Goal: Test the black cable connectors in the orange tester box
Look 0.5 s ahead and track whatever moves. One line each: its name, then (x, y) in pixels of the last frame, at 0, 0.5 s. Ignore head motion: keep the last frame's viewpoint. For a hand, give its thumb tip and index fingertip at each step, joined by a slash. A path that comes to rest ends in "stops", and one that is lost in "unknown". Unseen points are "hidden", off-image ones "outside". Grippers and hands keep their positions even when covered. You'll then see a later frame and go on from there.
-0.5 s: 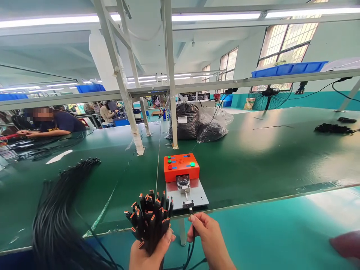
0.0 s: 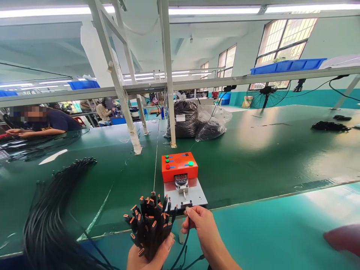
right hand: (185, 204)/(187, 214) (184, 237)/(179, 220)

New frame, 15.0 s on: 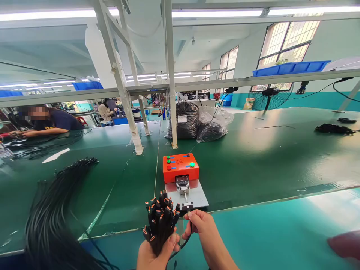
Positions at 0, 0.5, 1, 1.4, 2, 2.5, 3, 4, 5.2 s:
bundle of black cables with orange-tipped connectors: hidden hidden hidden (160, 220) (162, 221) (156, 221) (160, 220) (156, 220) (168, 225)
single black cable: hidden hidden (188, 221) (190, 227) (189, 241) hidden hidden hidden hidden
right hand: (188, 210)/(185, 217) (187, 209)/(185, 216) (188, 226)/(181, 226) (186, 213)/(187, 223) (192, 244)/(191, 241) (191, 218)/(186, 229) (187, 211)/(184, 218) (190, 219)/(185, 226) (190, 231)/(184, 226)

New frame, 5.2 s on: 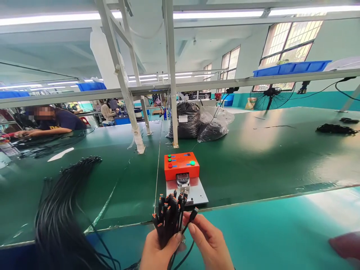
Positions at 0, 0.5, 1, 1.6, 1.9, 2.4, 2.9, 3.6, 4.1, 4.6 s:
bundle of black cables with orange-tipped connectors: (169, 219) (161, 216) (161, 216) (178, 232) (172, 218) (162, 215) (165, 219) (169, 219) (163, 219) (163, 220)
single black cable: hidden hidden hidden hidden (187, 213) (192, 218) (192, 223) hidden hidden hidden
single black cable: hidden hidden hidden hidden hidden hidden hidden (187, 215) (191, 224) (190, 223)
left hand: (183, 230)/(182, 224) (177, 224)/(177, 219) (177, 225)/(177, 221) (193, 239)/(189, 249) (186, 229)/(188, 228) (179, 223)/(176, 219) (182, 226)/(178, 225) (184, 230)/(182, 233) (177, 223)/(179, 228) (178, 224)/(178, 224)
right hand: (190, 224)/(184, 220) (187, 210)/(185, 217) (186, 218)/(184, 225) (185, 223)/(174, 206) (192, 213)/(185, 205) (193, 210)/(190, 215) (188, 209)/(190, 217) (187, 233)/(184, 218) (186, 212)/(188, 223) (186, 205)/(188, 213)

